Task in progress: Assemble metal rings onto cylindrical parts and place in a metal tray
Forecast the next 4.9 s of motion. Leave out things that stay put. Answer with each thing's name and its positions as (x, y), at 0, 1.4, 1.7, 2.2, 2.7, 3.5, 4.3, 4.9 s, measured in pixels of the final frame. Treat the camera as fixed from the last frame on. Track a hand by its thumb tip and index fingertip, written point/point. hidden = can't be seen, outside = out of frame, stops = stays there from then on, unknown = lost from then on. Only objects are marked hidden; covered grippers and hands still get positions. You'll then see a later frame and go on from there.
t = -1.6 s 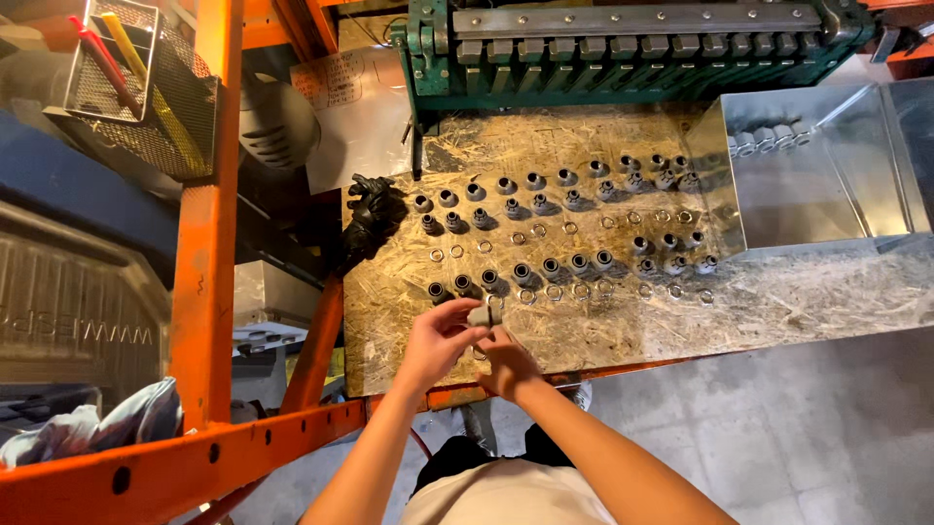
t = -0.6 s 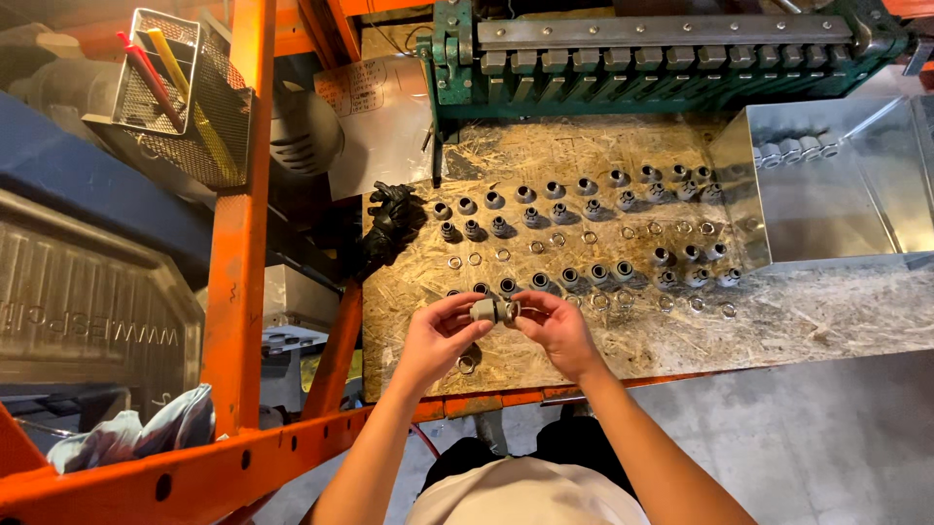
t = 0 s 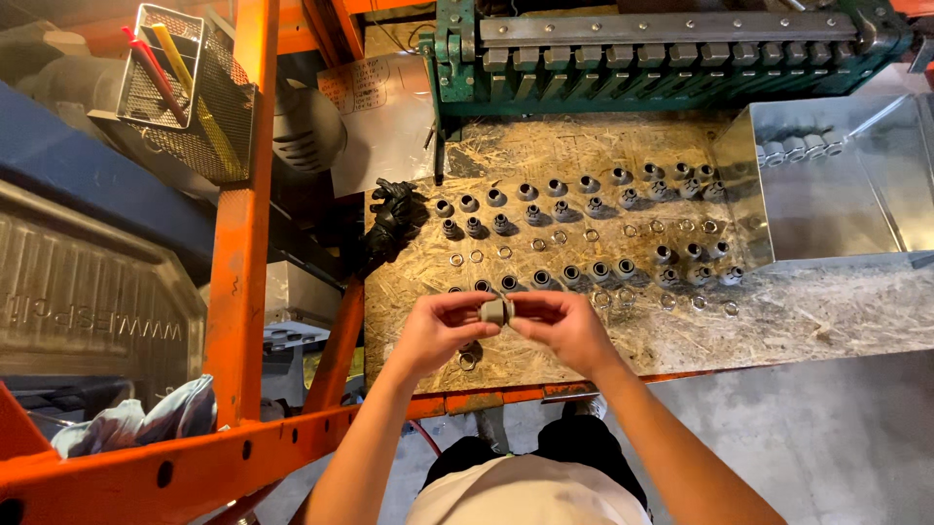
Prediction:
gray cylindrical fitting: (493, 311) (492, 298) (488, 295) (489, 295) (495, 302) (535, 298) (772, 263) (728, 190)
metal locknut ring: (509, 311) (510, 298) (506, 294) (506, 292) (511, 300) (550, 303) hidden hidden
left hand: (505, 334)/(497, 297) (499, 322)/(491, 282) (495, 317)/(485, 278) (497, 315)/(488, 277) (494, 318)/(498, 289) (537, 301)/(529, 280) (767, 238)/(759, 280) (715, 322)/(711, 345)
right hand: (511, 329)/(508, 305) (534, 269)/(510, 270) (533, 277)/(506, 297) (502, 305)/(507, 267) (508, 291)/(505, 287) (541, 319)/(535, 280) (755, 277)/(774, 255) (716, 189)/(729, 192)

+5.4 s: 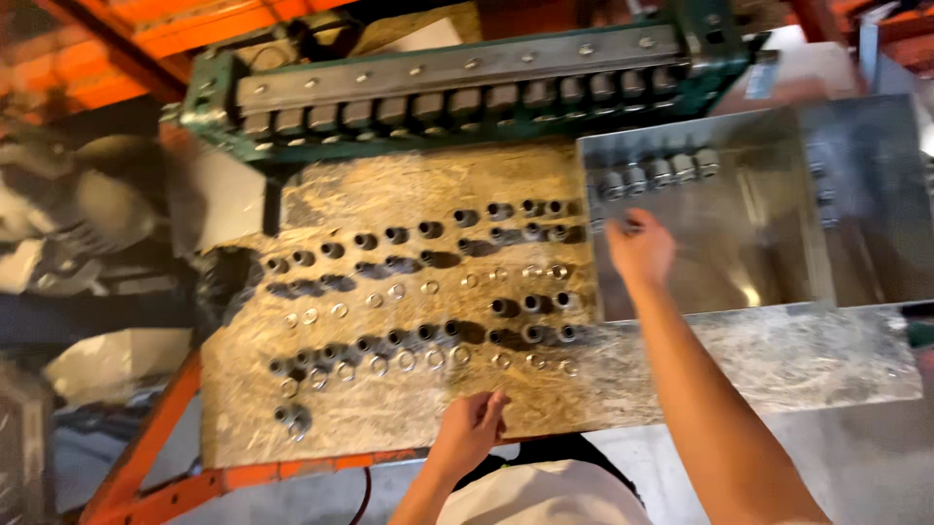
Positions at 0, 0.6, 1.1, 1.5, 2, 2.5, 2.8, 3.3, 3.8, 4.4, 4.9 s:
gray cylindrical fitting: (285, 416) (285, 416) (285, 416) (272, 403) (259, 402) (260, 393) (273, 391) (378, 350) (426, 349) (366, 332) (354, 336)
metal locknut ring: (296, 432) (296, 432) (296, 432) hidden hidden hidden (318, 388) (382, 364) (436, 357) (362, 345) (345, 353)
left hand: (500, 396)/(510, 411) (356, 456)/(355, 449) (318, 409)/(312, 385) (277, 422)/(271, 389) (265, 422)/(259, 386) (268, 411)/(261, 379) (275, 410)/(272, 375) (376, 364)/(376, 334) (424, 379)/(419, 332) (369, 356)/(365, 309) (355, 363)/(352, 312)
right hand: (611, 222)/(630, 212) (378, 400)/(370, 387) (329, 426)/(331, 413) (333, 432)/(333, 405) (323, 426)/(337, 403) (327, 423)/(325, 396) (338, 387)/(345, 355) (401, 381)/(403, 338) (454, 348)/(452, 329) (371, 345)/(383, 313) (366, 315)/(370, 297)

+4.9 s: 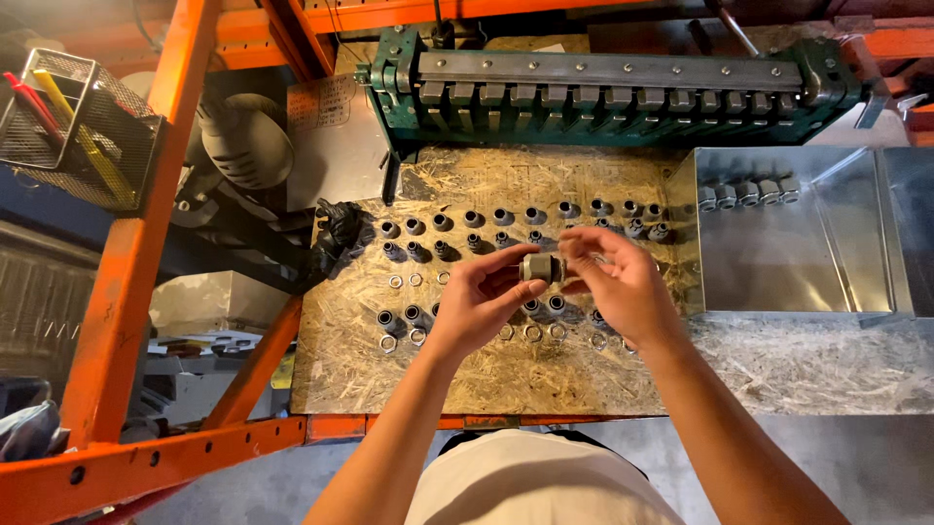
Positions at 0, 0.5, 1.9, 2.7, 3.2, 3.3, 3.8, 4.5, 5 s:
gray cylindrical fitting: (539, 268) (538, 265) (552, 269) (571, 276) (562, 262) (565, 263) (561, 261) (568, 271) (562, 276)
metal locknut ring: (559, 268) (558, 265) (568, 270) (575, 265) (580, 263) (580, 262) (576, 264) (580, 271) (566, 294)
left hand: (544, 289)/(537, 249) (545, 285)/(538, 247) (559, 292)/(547, 246) (563, 294)/(572, 254) (567, 288)/(555, 248) (572, 292)/(559, 246) (563, 286)/(552, 246) (562, 296)/(559, 250) (541, 262)/(555, 244)
right hand: (570, 243)/(559, 235) (567, 237)/(567, 296) (574, 274)/(561, 259) (599, 252)/(575, 256) (580, 268)/(567, 246) (581, 264)/(570, 248) (583, 268)/(561, 260) (583, 277)/(572, 256) (540, 300)/(561, 256)

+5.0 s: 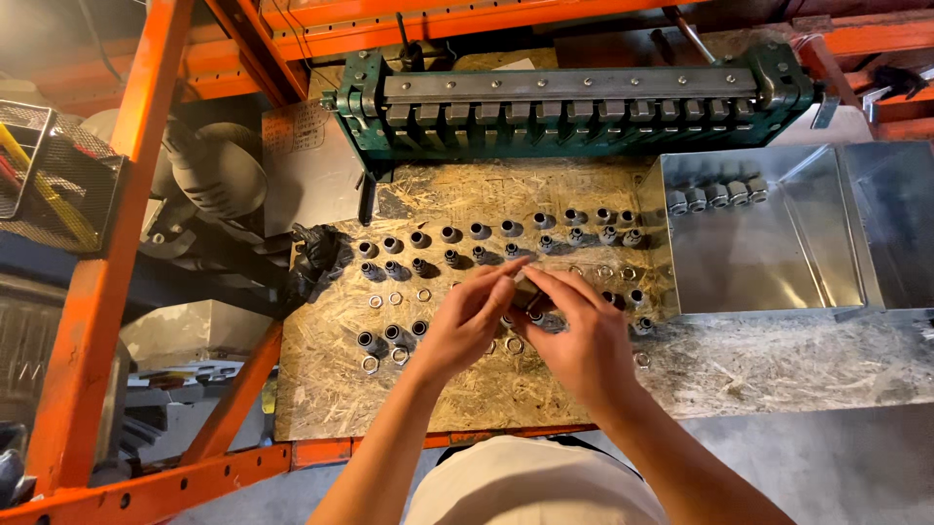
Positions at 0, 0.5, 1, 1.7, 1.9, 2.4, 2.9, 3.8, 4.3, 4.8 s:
gray cylindrical fitting: (524, 292) (723, 243) (696, 230) (687, 224) stops
metal locknut ring: (537, 306) hidden hidden (690, 232) stops
gray cylindrical fitting: hidden (533, 316) (533, 316) (533, 316) (533, 316) (533, 316) (535, 318) (518, 345) (471, 353) (467, 355)
left hand: (507, 277)/(523, 258) (512, 368)/(533, 377) (557, 413)/(572, 418) (541, 401)/(558, 405) (533, 401)/(547, 407) (516, 409)/(528, 415) (490, 421)/(501, 425) (542, 351)/(513, 331) (473, 360)/(462, 346) (471, 356)/(461, 345)
right hand: (509, 314)/(527, 270) (689, 252)/(715, 234) (673, 235)/(686, 233) (686, 246)/(702, 247) (703, 261)/(718, 246) (539, 325)/(541, 300) (530, 332)/(534, 302) (516, 362)/(513, 330) (539, 359)/(539, 334) (541, 354)/(550, 341)

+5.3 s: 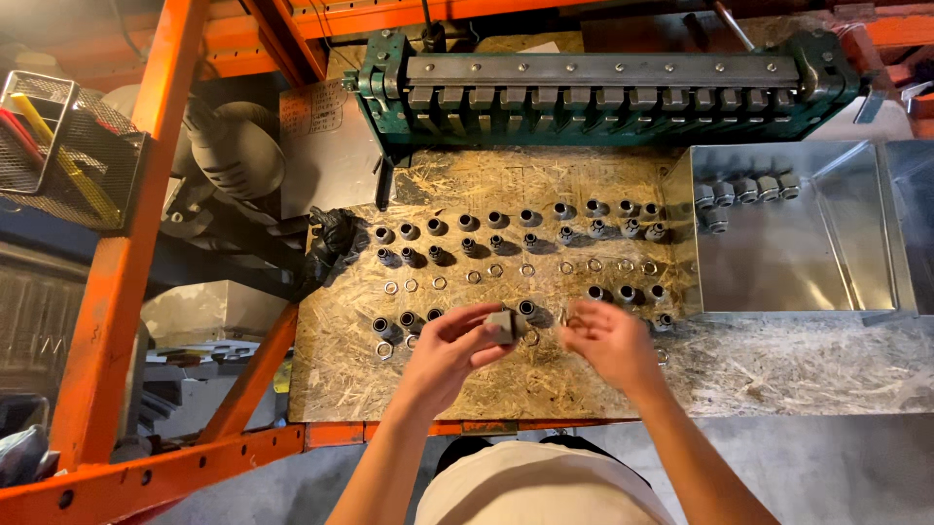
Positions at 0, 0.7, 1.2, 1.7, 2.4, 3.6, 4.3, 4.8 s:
gray cylindrical fitting: (499, 327) (527, 334) (528, 333) (522, 322) (528, 331) (547, 319) (670, 333) (752, 228)
metal locknut ring: (571, 324) (553, 338) (554, 334) (549, 325) (552, 333) (569, 317) (677, 343) hidden
left hand: (506, 327)/(502, 304) (534, 330)/(536, 312) (539, 361)/(537, 314) (534, 350)/(530, 301) (538, 354)/(535, 304) (553, 342)/(543, 301) (663, 317)/(655, 331) (598, 344)/(594, 345)
right hand: (559, 339)/(575, 307) (557, 363)/(551, 318) (559, 325)/(548, 316) (614, 293)/(589, 385) (591, 321)/(538, 321) (571, 332)/(559, 299) (637, 359)/(640, 339) (735, 228)/(743, 235)

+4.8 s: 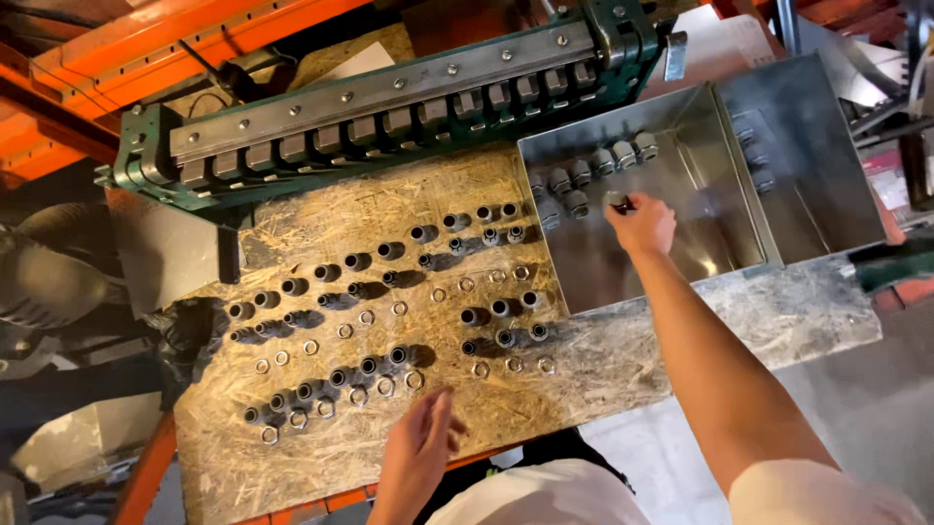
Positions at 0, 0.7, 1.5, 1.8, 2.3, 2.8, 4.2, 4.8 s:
gray cylindrical fitting: (617, 203) (608, 193) (578, 205) stops
gray cylindrical fitting: (398, 356) (398, 356) (400, 350) (401, 347) (314, 426) (309, 440) (295, 436) (281, 429)
metal locknut ring: (414, 381) (414, 381) (414, 381) (414, 381) (414, 381) (412, 380) (326, 424) (302, 423)
left hand: (449, 400)/(458, 391) (402, 431)/(412, 429) (423, 360)/(419, 329) (410, 361)/(412, 329) (345, 435)/(332, 399) (337, 448)/(325, 412) (330, 438)/(319, 401) (314, 436)/(304, 389)
right hand: (606, 203)/(620, 206) (597, 194)/(622, 204) (568, 391)/(567, 367) (522, 403)/(519, 382) (424, 399)/(419, 365) (427, 390)/(425, 372) (352, 405)/(352, 384) (367, 366)/(353, 375)

